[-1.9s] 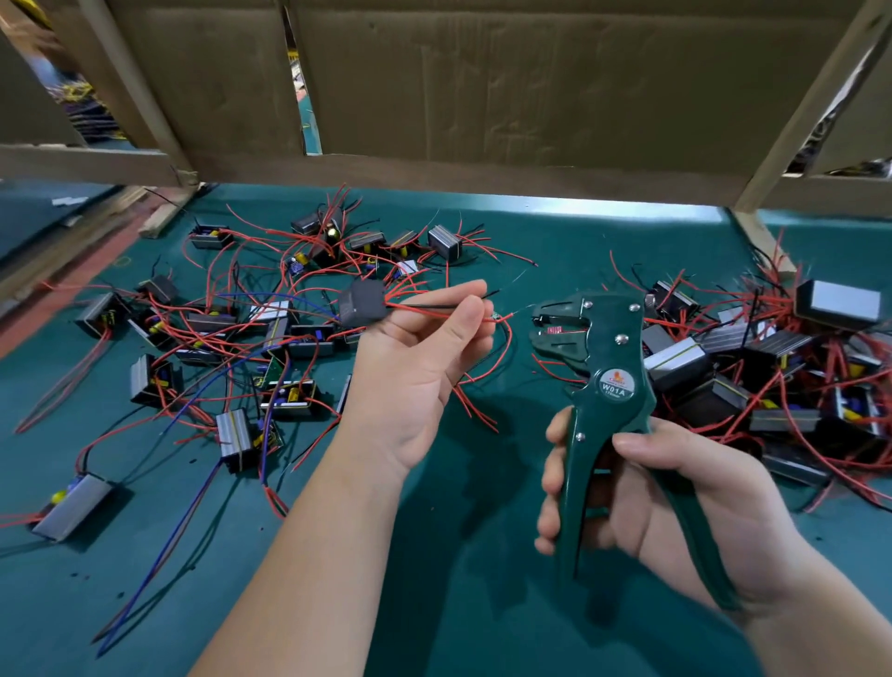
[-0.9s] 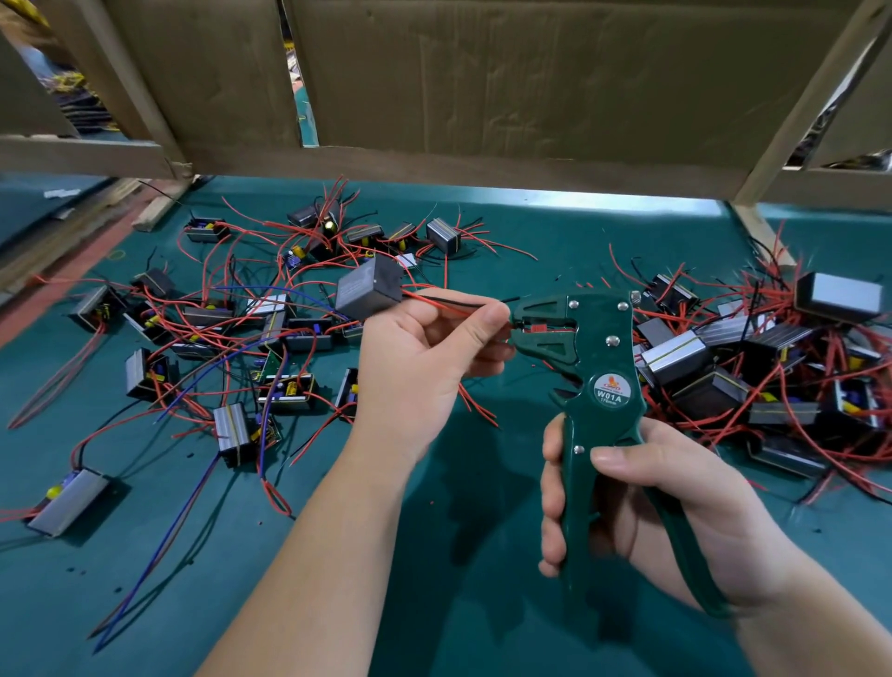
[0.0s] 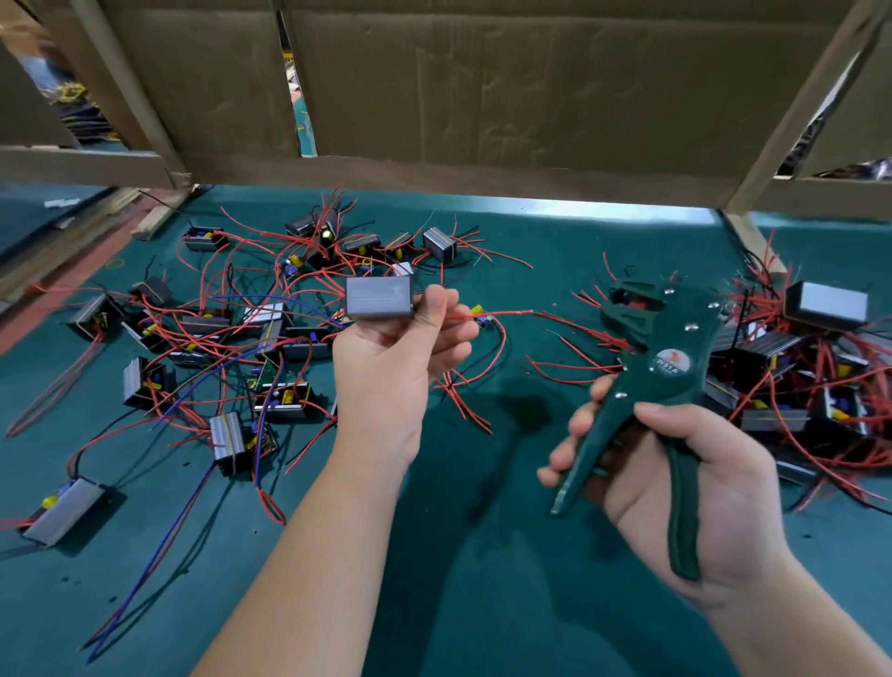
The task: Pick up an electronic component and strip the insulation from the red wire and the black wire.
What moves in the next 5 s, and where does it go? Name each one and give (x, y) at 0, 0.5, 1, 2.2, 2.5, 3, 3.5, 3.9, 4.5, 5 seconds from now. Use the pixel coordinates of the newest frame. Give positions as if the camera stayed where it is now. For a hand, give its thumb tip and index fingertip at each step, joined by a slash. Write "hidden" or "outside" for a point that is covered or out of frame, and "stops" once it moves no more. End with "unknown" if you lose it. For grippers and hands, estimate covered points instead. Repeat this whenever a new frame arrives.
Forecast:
green wire stripper: (663, 377) (669, 365) (637, 381) (613, 382) (635, 373) (636, 379) (700, 354) (704, 364) (742, 350) (716, 367)
grey box component with red and black wires: (379, 296) (443, 309) (439, 311) hidden hidden hidden hidden hidden hidden hidden
left hand: (442, 289)/(458, 295) (501, 314)/(503, 321) (495, 308)/(506, 322) (540, 383)/(523, 386) (572, 413)/(520, 305) (546, 387)/(556, 438) (533, 354)/(557, 377) (538, 359)/(526, 410) (557, 387)/(561, 433) (529, 452)/(535, 480)
right hand: (661, 433)/(588, 393) (624, 447)/(569, 343) (584, 460)/(545, 341) (564, 473)/(530, 395) (601, 451)/(550, 362) (598, 449)/(543, 357) (676, 416)/(584, 336) (671, 424)/(574, 360) (703, 416)/(609, 343) (643, 431)/(660, 444)

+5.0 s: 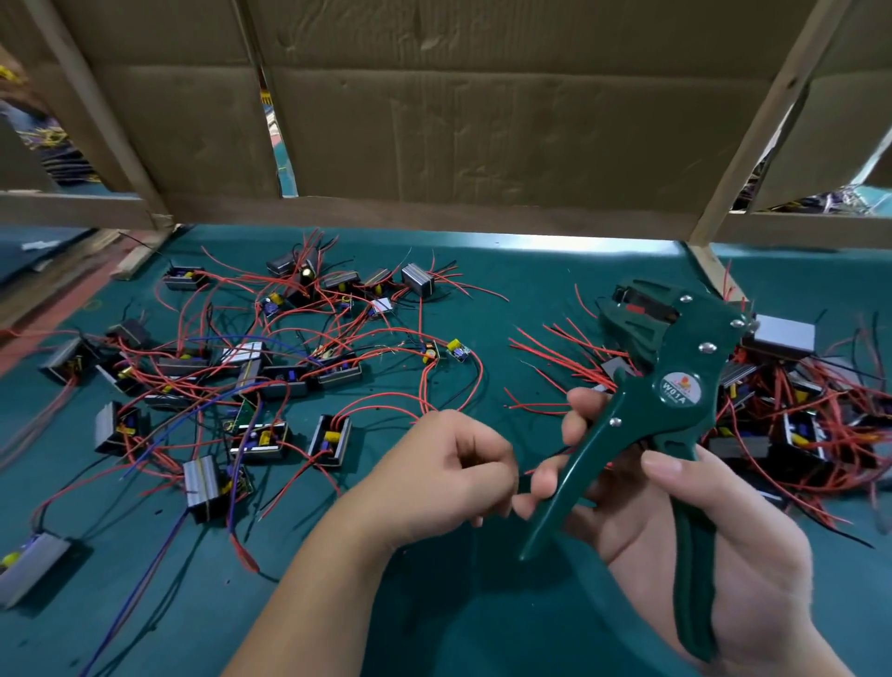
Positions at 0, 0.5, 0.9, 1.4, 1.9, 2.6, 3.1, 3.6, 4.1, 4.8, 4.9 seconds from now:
green wire stripper: (673, 402) (807, 381) (731, 389) (672, 392) (671, 390) (789, 371) (735, 376) (632, 416) (575, 408) (552, 437) (557, 436)
left hand: (504, 488)/(510, 517) (442, 418)/(467, 420) (496, 381)/(549, 398) (498, 375)/(530, 396) (503, 416)/(518, 416) (429, 363)/(424, 385) (407, 374)/(417, 347) (442, 403)/(442, 390) (385, 352)/(398, 325) (301, 369)/(300, 319) (311, 367)/(310, 346)
right hand: (612, 464)/(622, 479) (679, 395)/(624, 352) (693, 419)/(607, 362) (628, 416)/(552, 355) (633, 406)/(552, 360) (722, 415)/(639, 330) (710, 384)/(648, 345) (612, 468)/(523, 397) (514, 454)/(514, 406) (509, 509)/(486, 434) (516, 502)/(491, 435)

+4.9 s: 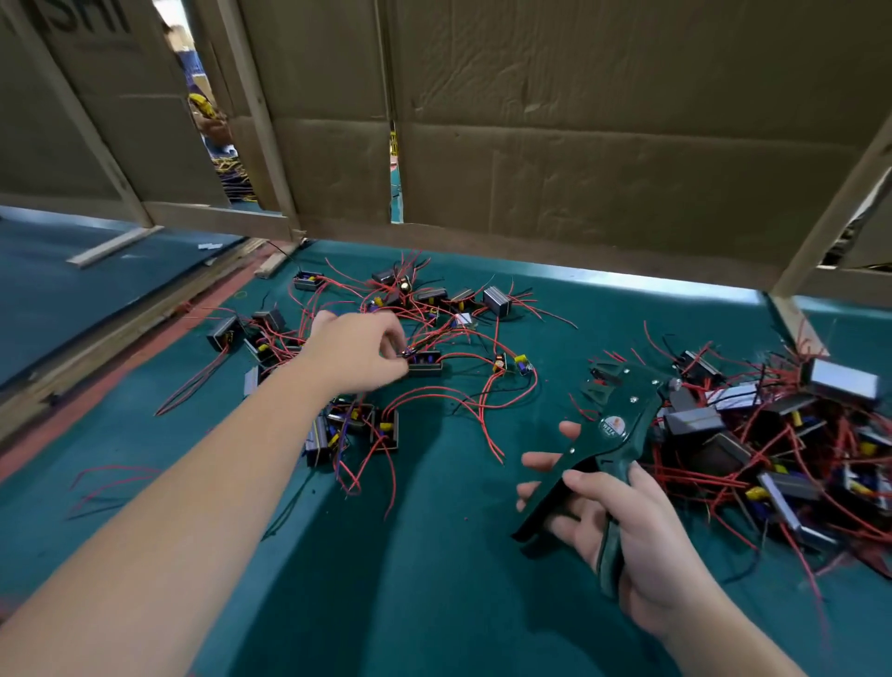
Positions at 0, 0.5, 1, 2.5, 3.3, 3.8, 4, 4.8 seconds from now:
green wire stripper: (609, 438) (629, 434) (660, 425) (608, 445) (598, 450) (613, 439) (633, 438) (629, 432)
grey box component with red and black wires: hidden hidden (501, 344) hidden hidden hidden hidden (483, 453)
left hand: (404, 360)/(406, 343) (452, 347)/(433, 343) (495, 257)/(491, 260) (534, 383)/(542, 384) (527, 394)/(526, 395) (513, 382)/(499, 409) (522, 397)/(507, 411) (507, 377)/(509, 378)
right hand: (567, 485)/(550, 433) (580, 473)/(574, 428) (615, 466)/(592, 409) (615, 445)/(537, 471) (600, 445)/(552, 493) (601, 430)/(582, 495) (631, 427)/(610, 490) (628, 454)/(583, 468)

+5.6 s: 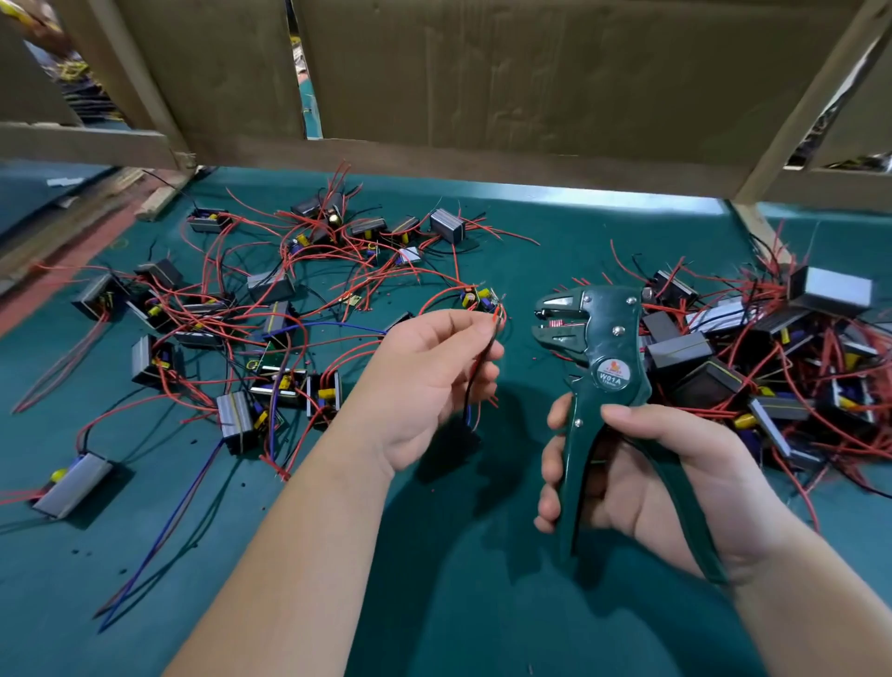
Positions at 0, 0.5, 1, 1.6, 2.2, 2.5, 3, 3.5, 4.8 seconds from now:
green wire stripper: (608, 387) (596, 393) (604, 387) (601, 399) (602, 404) (594, 408) (697, 347) (566, 411) (846, 313)
grey box component with red and black wires: (457, 438) (452, 439) hidden hidden hidden hidden hidden hidden (679, 348)
left hand: (490, 326)/(500, 333) (525, 363)/(502, 346) (494, 383)/(504, 352) (502, 345)/(507, 350) (500, 352)/(494, 352) (496, 354)/(493, 337) (444, 314)/(466, 327) (496, 313)/(503, 308) (348, 292)/(326, 260)
right hand: (612, 430)/(540, 424) (601, 442)/(530, 430) (610, 430)/(538, 420) (593, 444)/(540, 442) (587, 452)/(550, 459) (571, 407)/(556, 465) (686, 356)/(633, 386) (531, 480)/(478, 408) (773, 351)/(739, 292)

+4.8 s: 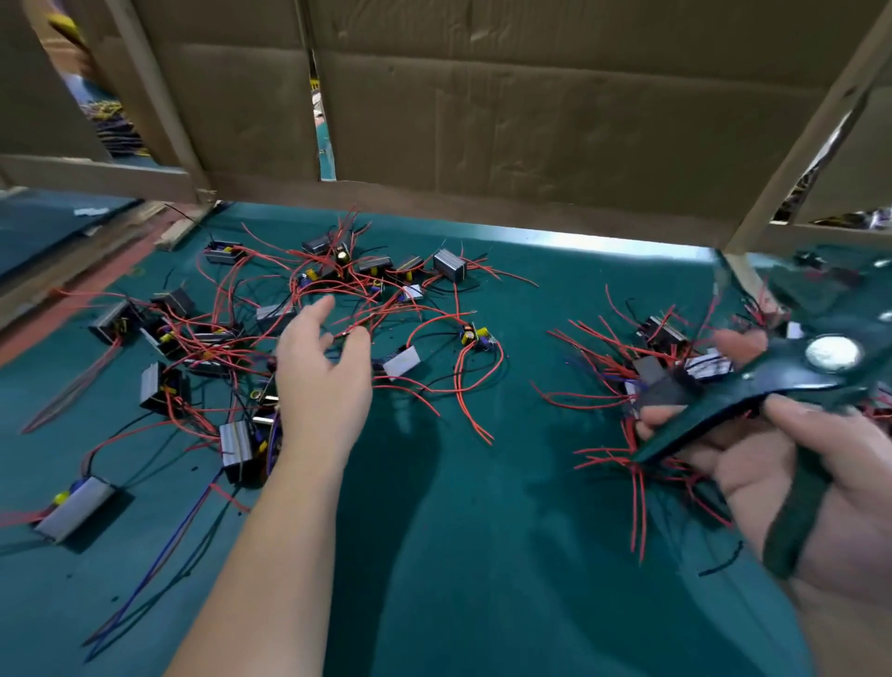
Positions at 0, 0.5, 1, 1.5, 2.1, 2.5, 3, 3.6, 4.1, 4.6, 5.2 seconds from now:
green wire stripper: (819, 370) (667, 405) (631, 413) (633, 415) (633, 415) (653, 411) (664, 404) (651, 408) (656, 410) (641, 410) (615, 420)
grey box component with red and black wires: (209, 367) (209, 367) hidden hidden (372, 256) (447, 287) (462, 418) (435, 437) (445, 491) (454, 471) (433, 455)
left hand: (354, 328)/(335, 296) (396, 348)/(368, 351) (245, 293)/(266, 250) (267, 325)/(271, 291) (385, 259)/(365, 247) (422, 256)/(483, 278) (467, 339)/(502, 359) (460, 354)/(469, 356) (517, 398)/(511, 401) (490, 362)/(487, 372) (479, 361)/(486, 362)
right hand: (754, 403)/(722, 344) (622, 443)/(575, 369) (587, 443)/(583, 414) (593, 441)/(587, 419) (594, 446)/(588, 410) (666, 465)/(558, 405) (679, 459)/(564, 390) (666, 463)/(552, 397) (634, 455)/(551, 391) (600, 475)/(545, 395) (610, 473)/(524, 416)

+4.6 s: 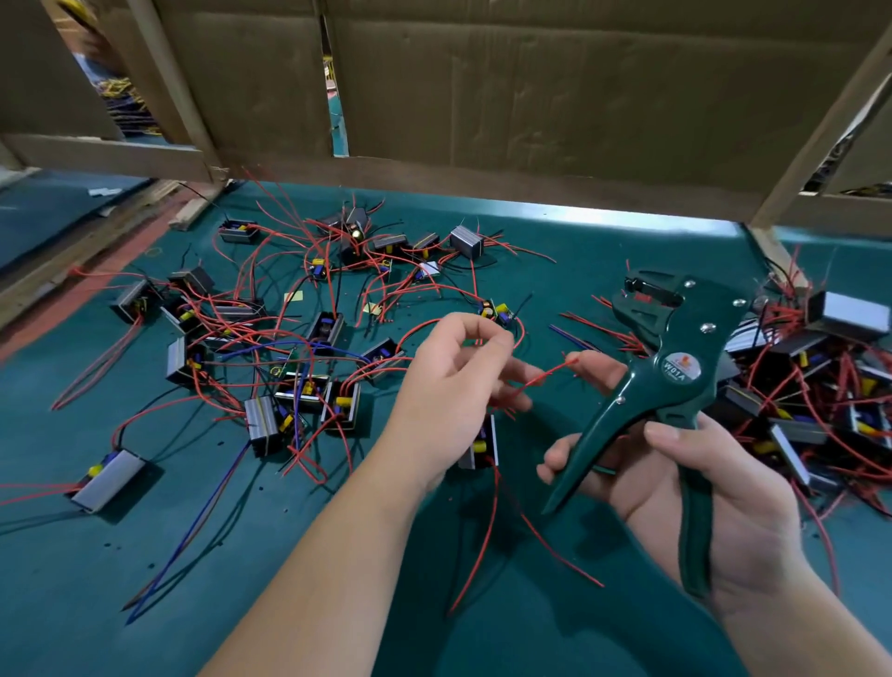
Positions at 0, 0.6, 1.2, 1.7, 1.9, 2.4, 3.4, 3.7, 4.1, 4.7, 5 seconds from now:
green wire stripper: (673, 381) (647, 391) (619, 421) (613, 425) (613, 425) (613, 424) (630, 398) (636, 400) (616, 416) stops
grey box component with red and black wires: (479, 444) (457, 428) (468, 424) (467, 422) (464, 421) (468, 421) (443, 435) hidden hidden hidden hidden
left hand: (512, 336)/(510, 347) (501, 336)/(509, 336) (516, 339)/(524, 335) (519, 337)/(522, 340) (518, 336)/(527, 341) (516, 335)/(516, 335) (493, 326)/(504, 326) (496, 329)/(504, 333) (511, 334)/(516, 340) unknown
right hand: (633, 445)/(570, 368) (646, 442)/(550, 389) (601, 468)/(524, 442) (590, 467)/(516, 444) (588, 464)/(518, 446) (590, 467)/(521, 453) (648, 434)/(576, 435) (619, 451)/(547, 415) (583, 474)/(513, 428) unknown

